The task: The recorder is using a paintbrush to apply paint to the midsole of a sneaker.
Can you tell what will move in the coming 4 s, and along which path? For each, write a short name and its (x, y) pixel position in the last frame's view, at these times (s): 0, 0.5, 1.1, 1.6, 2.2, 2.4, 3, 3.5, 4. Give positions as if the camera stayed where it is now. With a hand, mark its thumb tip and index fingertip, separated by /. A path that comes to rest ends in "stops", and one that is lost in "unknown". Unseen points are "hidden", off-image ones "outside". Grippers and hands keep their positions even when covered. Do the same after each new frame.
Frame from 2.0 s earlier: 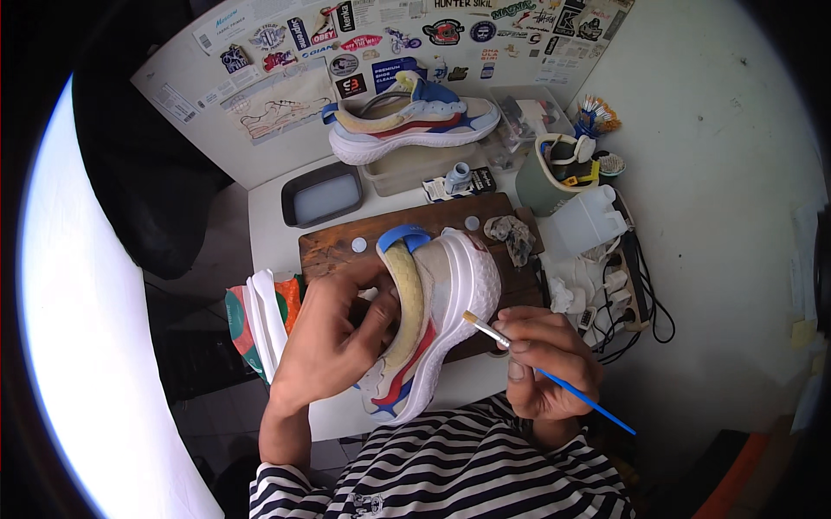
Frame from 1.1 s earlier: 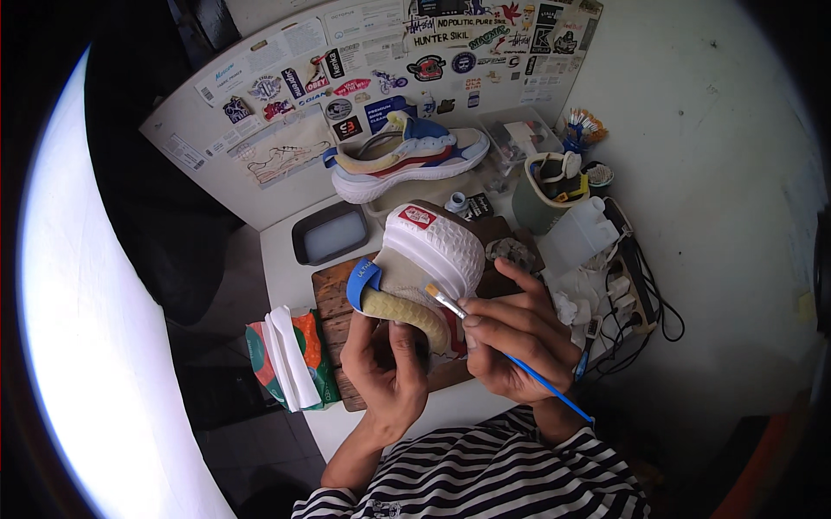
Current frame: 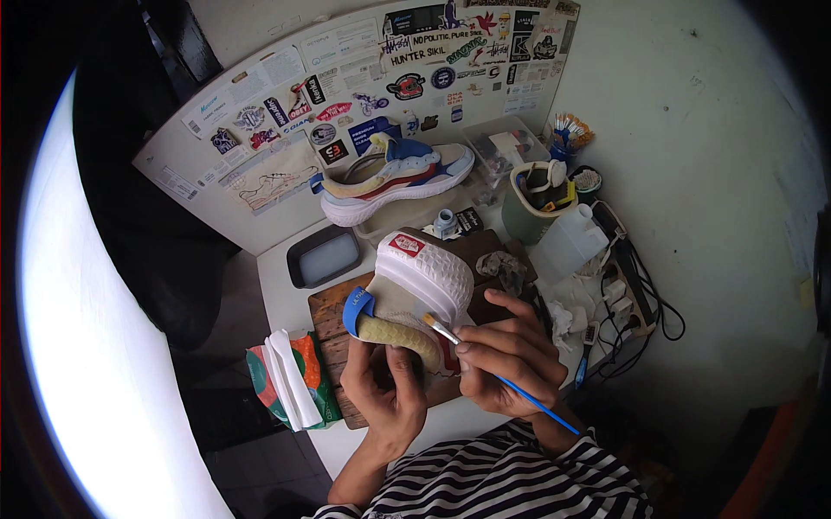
multicolored sneaker with white sole: (412, 298) (409, 300) (410, 299) (416, 302) (365, 343) (337, 354) (363, 348) (401, 335) (404, 328)
blue-handled paintbrush: (501, 376) (504, 378) (507, 383) (496, 382) (548, 298) (500, 282) (479, 278) (579, 326) (511, 367)
left hand: (395, 343)/(381, 312) (394, 344)/(382, 317) (394, 344)/(379, 313) (399, 345)/(388, 316) (343, 391)/(321, 358) (339, 407)/(316, 375) (367, 406)/(367, 381) (402, 409)/(389, 354) (407, 395)/(394, 356)
right hand: (465, 356)/(464, 344) (469, 357)/(471, 348) (473, 361)/(473, 351) (462, 361)/(462, 350) (526, 297)/(527, 288) (479, 288)/(478, 280) (461, 284)/(463, 277) (572, 314)/(570, 306) (470, 360)/(479, 352)

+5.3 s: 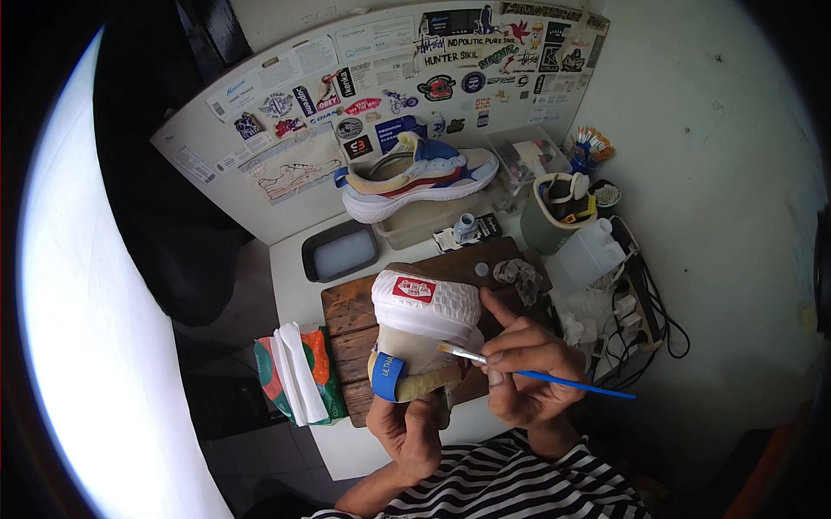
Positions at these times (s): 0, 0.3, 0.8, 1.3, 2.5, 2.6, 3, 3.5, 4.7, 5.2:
multicolored sneaker with white sole: (422, 337) (420, 338) (417, 338) (413, 337) (388, 340) (395, 332) (411, 325) (414, 324) (411, 329) (408, 330)
blue-handled paintbrush: (536, 375) (539, 378) (544, 378) (562, 351) (527, 287) (547, 298) (529, 363) (524, 368) (529, 372) (520, 377)
left hand: (413, 394)/(420, 372) (415, 396)/(418, 375) (409, 391)/(416, 373) (403, 392)/(406, 369) (382, 392)/(373, 369) (389, 388)/(385, 366) (398, 383)/(399, 353) (399, 381)/(399, 351) (397, 387)/(402, 360) (403, 386)/(400, 358)
right hand: (493, 366)/(498, 359) (494, 372)/(502, 363) (497, 368)/(504, 362) (529, 348)/(537, 337) (496, 287)/(500, 278) (516, 294)/(520, 285) (488, 357)/(503, 353) (477, 362)/(489, 356) (481, 364)/(490, 354) (472, 369)/(482, 360)

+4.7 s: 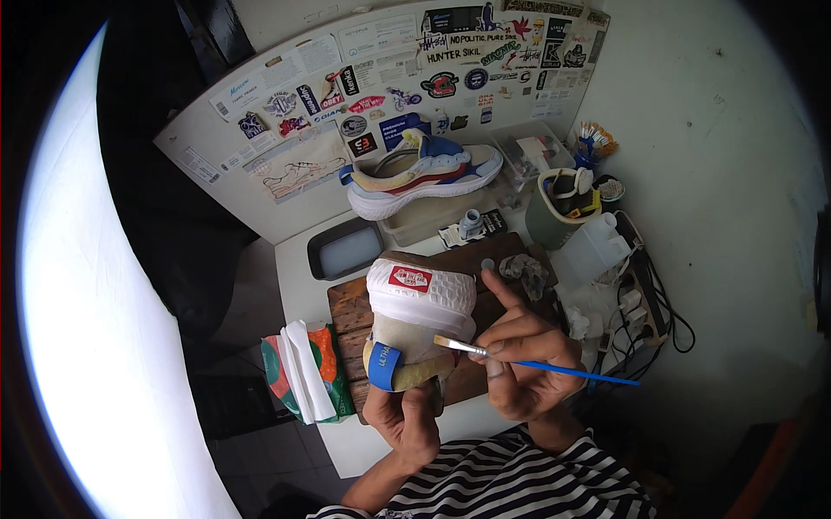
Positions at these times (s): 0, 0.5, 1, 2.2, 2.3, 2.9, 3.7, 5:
multicolored sneaker with white sole: (418, 324) (415, 325) (414, 320) (386, 328) (388, 325) (410, 315) stops
blue-handled paintbrush: (538, 365) (528, 369) (542, 361) (509, 285) (513, 282) (515, 362) (503, 368) hidden
left hand: (405, 382)/(410, 355) (411, 382)/(407, 354) (408, 375)/(406, 353) (376, 377)/(371, 356) (378, 376)/(373, 354) (401, 376)/(402, 348) stops
right hand: (489, 357)/(499, 348) (481, 363)/(490, 353) (491, 354)/(501, 346) (487, 286)/(490, 277) (493, 285)/(496, 276) (472, 357)/(484, 352) (461, 365)/(467, 361) unknown

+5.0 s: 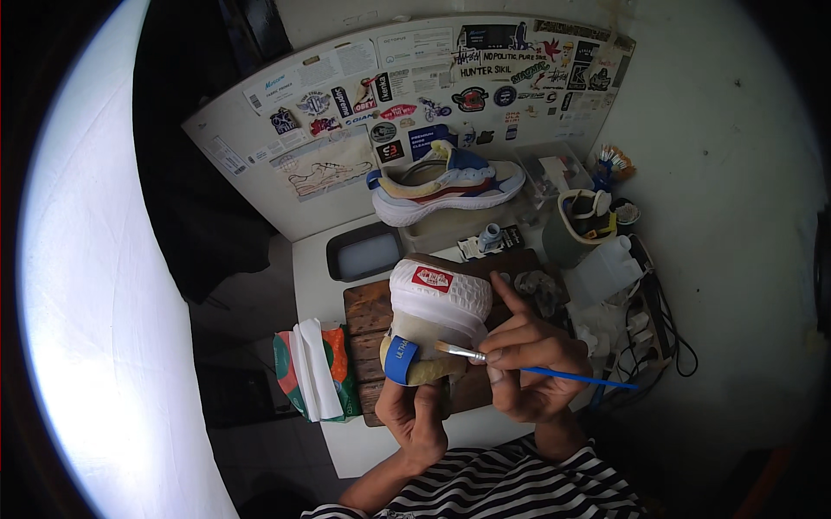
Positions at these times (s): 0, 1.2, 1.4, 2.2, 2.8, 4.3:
multicolored sneaker with white sole: (435, 322) (437, 322) (439, 324) (405, 321) (413, 319) (439, 310)
blue-handled paintbrush: hidden (554, 370) (546, 377) (519, 306) (545, 300) (529, 359)
left hand: (424, 382)/(423, 349) (422, 381)/(429, 357) (424, 382)/(429, 356) (387, 370)/(380, 346) (397, 368)/(397, 347) (421, 372)/(421, 338)

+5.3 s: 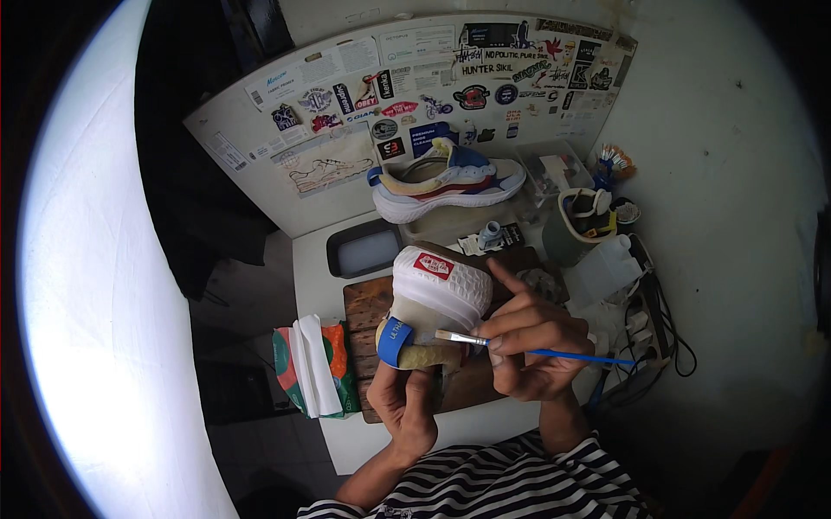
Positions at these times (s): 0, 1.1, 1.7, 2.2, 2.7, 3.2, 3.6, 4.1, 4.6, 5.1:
blue-handled paintbrush: (535, 352) (529, 356) (539, 356) (536, 360) (538, 363) (534, 369) (537, 366) (537, 366) (539, 353) (531, 357)

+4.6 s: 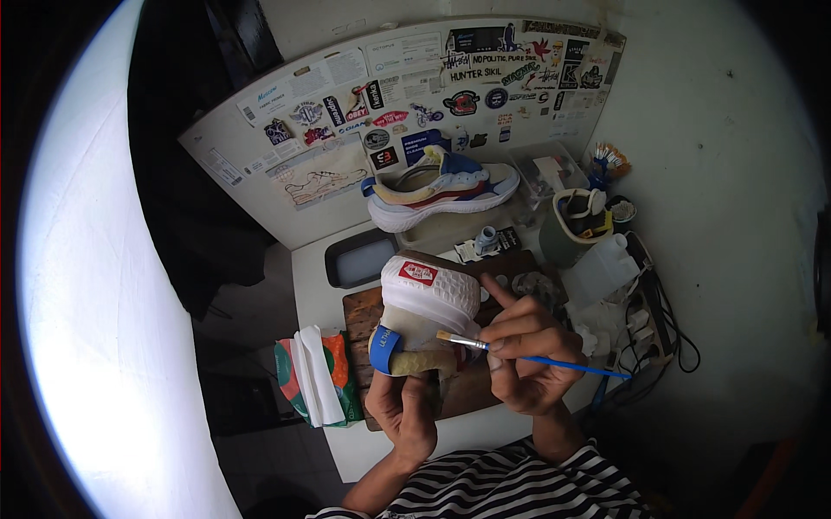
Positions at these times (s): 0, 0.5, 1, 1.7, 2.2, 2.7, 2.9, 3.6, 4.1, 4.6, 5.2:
multicolored sneaker with white sole: (425, 315) (419, 315) (420, 317) (422, 316) (412, 316) (427, 335) (437, 393) (446, 408) stops
blue-handled paintbrush: (532, 358) (525, 363) (520, 371) (535, 364) (523, 364) (576, 299) (564, 299) (549, 309) (533, 290) (509, 279) (544, 283)
left hand: (410, 371)/(406, 339) (406, 367)/(407, 344) (405, 369)/(404, 346) (408, 368)/(407, 342) (397, 370)/(396, 340) (352, 343)/(393, 316) (400, 339)/(423, 337) (467, 366)/(454, 369) (438, 364)/(447, 368) (444, 367)/(449, 375) (451, 359)/(442, 378)
right hand: (488, 354)/(497, 349) (481, 355)/(488, 353) (479, 357)/(485, 353) (489, 354)/(499, 349) (487, 354)/(493, 352) (557, 299)/(557, 292) (546, 301)/(543, 295) (530, 313)/(529, 308) (515, 294)/(514, 292) (491, 287)/(497, 286) (527, 289)/(526, 288)

